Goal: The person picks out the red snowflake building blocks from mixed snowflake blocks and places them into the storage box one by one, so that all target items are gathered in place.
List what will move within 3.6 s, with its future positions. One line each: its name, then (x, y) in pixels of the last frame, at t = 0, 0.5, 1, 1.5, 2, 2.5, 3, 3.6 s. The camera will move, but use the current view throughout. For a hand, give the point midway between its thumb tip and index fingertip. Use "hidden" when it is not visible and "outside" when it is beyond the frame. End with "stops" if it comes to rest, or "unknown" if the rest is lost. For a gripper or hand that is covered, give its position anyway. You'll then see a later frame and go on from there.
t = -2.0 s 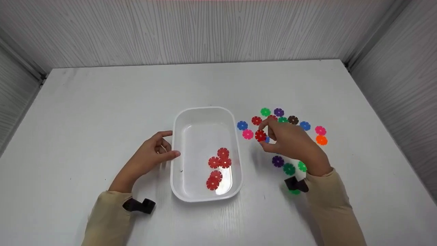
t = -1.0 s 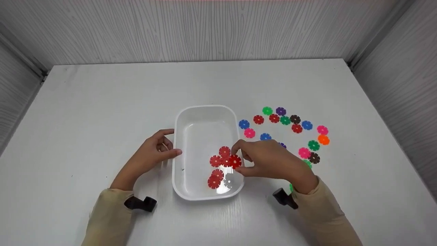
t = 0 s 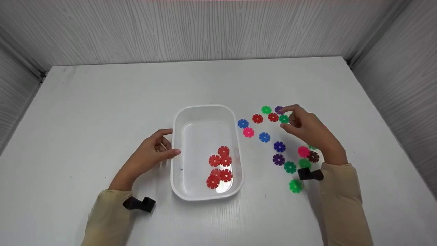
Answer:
red snowflake block: (295, 127) (295, 127) (296, 127) (294, 130) (294, 133) (294, 134) (289, 134) (277, 130)
right hand: (278, 116) (290, 114) (294, 125) (293, 129) (293, 132) (291, 134) (287, 132) (276, 130)

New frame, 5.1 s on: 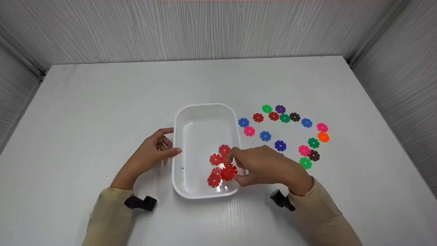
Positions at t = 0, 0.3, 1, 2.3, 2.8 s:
red snowflake block: (229, 172) (229, 180) stops
right hand: (231, 169) (227, 169) (254, 126) (255, 119) (255, 120)

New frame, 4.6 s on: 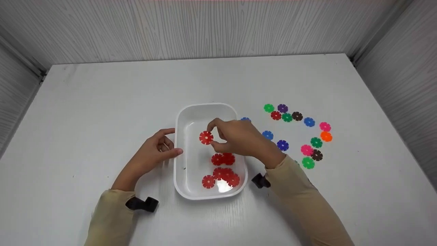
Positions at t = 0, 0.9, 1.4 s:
red snowflake block: (206, 137) (199, 163) (199, 163)
right hand: (210, 135) (202, 145) (225, 122)

